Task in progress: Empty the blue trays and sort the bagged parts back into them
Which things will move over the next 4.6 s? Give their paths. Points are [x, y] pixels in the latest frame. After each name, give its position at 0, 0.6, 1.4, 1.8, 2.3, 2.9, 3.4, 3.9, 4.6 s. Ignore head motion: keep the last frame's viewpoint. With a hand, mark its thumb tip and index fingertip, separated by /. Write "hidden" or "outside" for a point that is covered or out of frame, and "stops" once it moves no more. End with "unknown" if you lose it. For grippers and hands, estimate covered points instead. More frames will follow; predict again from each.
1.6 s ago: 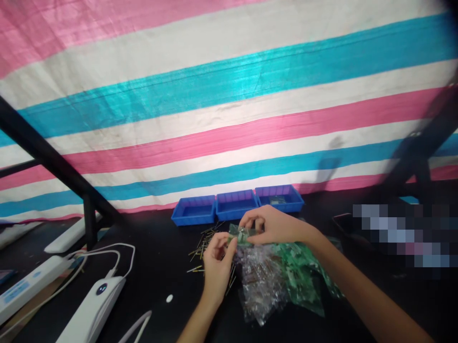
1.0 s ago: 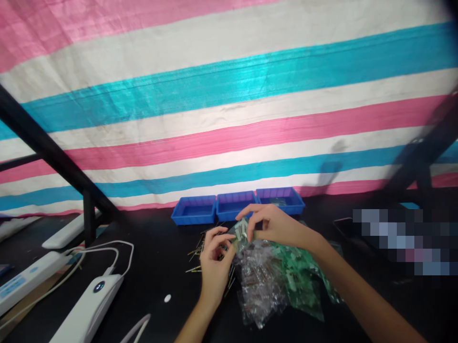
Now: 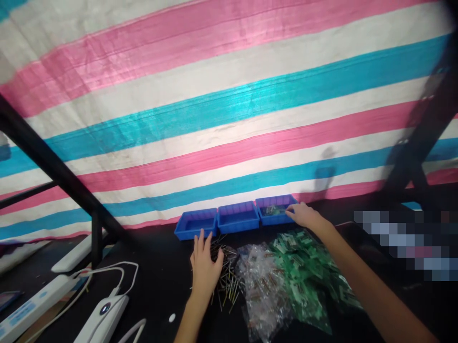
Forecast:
small green parts bag: hidden hidden hidden hidden [282, 242] [267, 228] [244, 247] [254, 221] [274, 211]
left hand: [218, 249]/[214, 233] [217, 248]/[213, 232] [214, 245]/[214, 230] [216, 246]/[215, 230] [226, 251]/[231, 243] [240, 255]/[239, 244] [236, 252]/[236, 249] [227, 248]/[233, 253] [229, 251]/[237, 254]
right hand: [286, 211]/[287, 211] [295, 217]/[288, 214] [289, 229]/[288, 214] [294, 249]/[283, 233] [292, 249]/[281, 238] [264, 234]/[258, 223] [246, 252]/[240, 246] [258, 214]/[255, 211] [294, 210]/[295, 201]

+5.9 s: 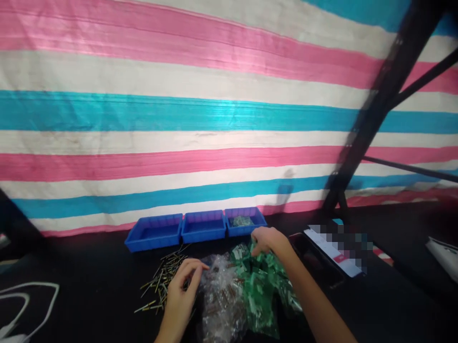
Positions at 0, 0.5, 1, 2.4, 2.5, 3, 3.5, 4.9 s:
small green parts bag: [256, 252] [211, 263] [203, 264] [239, 223] [239, 223] [239, 223] [239, 223] hidden
small green parts bag: [240, 252] [240, 252] hidden [212, 251] [212, 249] [198, 253] [198, 260] [239, 222]
left hand: [203, 268]/[208, 273] [208, 271]/[210, 271] [198, 265]/[202, 275] [181, 260]/[192, 264] [181, 259]/[191, 262] [192, 259]/[186, 249] [192, 266]/[193, 266] [198, 262]/[195, 260]
right hand: [255, 256]/[257, 252] [216, 270]/[212, 263] [208, 264]/[206, 258] [210, 251]/[206, 247] [213, 247]/[207, 246] [201, 247]/[197, 243] [200, 260]/[201, 264] [255, 268]/[254, 255]

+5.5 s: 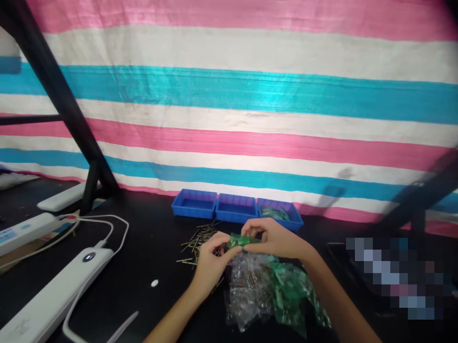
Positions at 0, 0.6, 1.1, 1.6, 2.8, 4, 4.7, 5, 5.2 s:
small green parts bag: [240, 242] [249, 236] [272, 211] [274, 212] [274, 212] [274, 212] [274, 212] hidden hidden
small green parts bag: hidden hidden hidden [317, 270] hidden [252, 251] [284, 232] [280, 222] [274, 210]
left hand: [241, 248]/[241, 247] [232, 238]/[239, 253] [228, 239]/[240, 250] [230, 239]/[241, 250] [264, 285]/[274, 303] [245, 257]/[250, 263] [244, 252]/[242, 245] [244, 256]/[244, 255] [243, 256]/[244, 254]
right hand: [246, 249]/[244, 243] [253, 224]/[250, 224] [280, 209]/[282, 205] [301, 250]/[303, 242] unknown

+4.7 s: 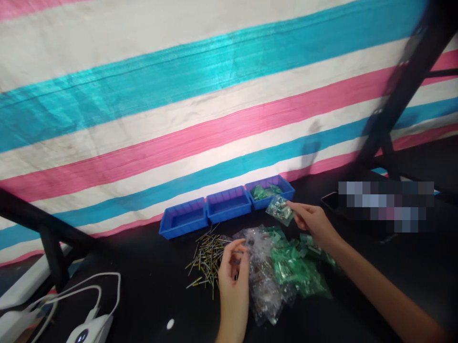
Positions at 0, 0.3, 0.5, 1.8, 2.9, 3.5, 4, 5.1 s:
small green parts bag: [280, 210] [273, 201] [264, 191] [264, 191] [264, 191] [264, 191] [264, 191] hidden
small green parts bag: hidden hidden [314, 245] [288, 224] [265, 252] [285, 204] [287, 199] [266, 190]
small green parts bag: hidden hidden hidden hidden [348, 258] [348, 258] [348, 258] [323, 237]
left hand: [248, 251]/[244, 242] [249, 255]/[250, 252] [248, 255]/[249, 251] [255, 253]/[253, 248] [258, 256]/[256, 251] [247, 252]/[250, 251] [247, 253]/[250, 249] [249, 254]/[254, 252]
right hand: [288, 203]/[295, 219] [285, 207]/[281, 205] [286, 209]/[283, 198] [285, 216]/[285, 210] [268, 253]/[269, 253] [291, 203]/[296, 214] [294, 207]/[292, 206] [319, 240]/[317, 228]

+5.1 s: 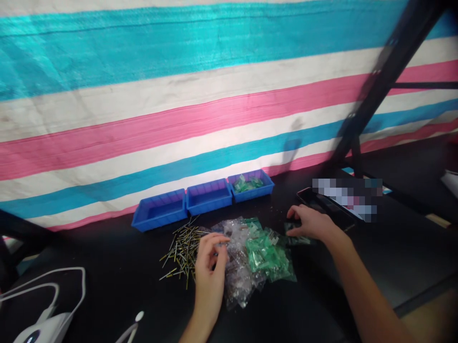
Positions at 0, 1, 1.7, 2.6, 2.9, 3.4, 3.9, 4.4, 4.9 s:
small green parts bag: [293, 228] [234, 243] [229, 253] [261, 203] [259, 205] [246, 184] stops
small green parts bag: hidden hidden hidden [271, 231] [271, 231] [271, 231] [271, 228] [264, 209] [239, 241]
left hand: [224, 245]/[229, 243] [239, 249]/[237, 242] [231, 250]/[233, 245] [227, 247]/[231, 240] [226, 248]/[231, 242] [224, 247]/[230, 242] [225, 246]/[231, 242] [225, 242]/[226, 237] [237, 247]/[230, 240]
right hand: [291, 231]/[291, 220] [241, 238]/[240, 218] [240, 246]/[238, 247] [271, 197]/[271, 203] [267, 201]/[268, 205] [265, 204]/[264, 193] [270, 233]/[269, 219] [266, 207]/[268, 198] [244, 250]/[236, 229]

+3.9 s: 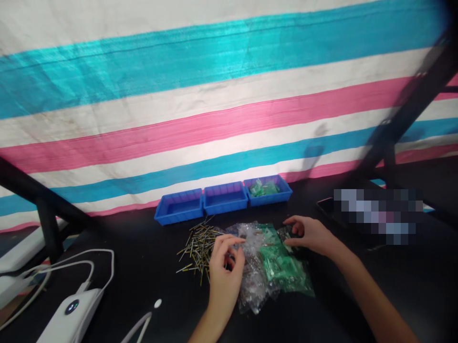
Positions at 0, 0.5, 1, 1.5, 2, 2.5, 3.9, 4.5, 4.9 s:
small green parts bag: [288, 235] [283, 215] [256, 244] [252, 244] [256, 250] [267, 223] [263, 189] stops
left hand: [240, 248]/[246, 244] [240, 244]/[242, 239] [252, 251]/[245, 243] [250, 249]/[241, 260] [248, 250]/[251, 245] [248, 248]/[253, 251] [240, 245]/[248, 250] [241, 244]/[248, 250] [247, 250]/[254, 257]
right hand: [285, 241]/[284, 226] [284, 213]/[286, 204] [260, 254]/[252, 233] [254, 254]/[247, 240] [257, 250]/[255, 249] [274, 217]/[280, 231] [271, 234]/[270, 217] [275, 228]/[272, 220] [279, 215]/[274, 208]

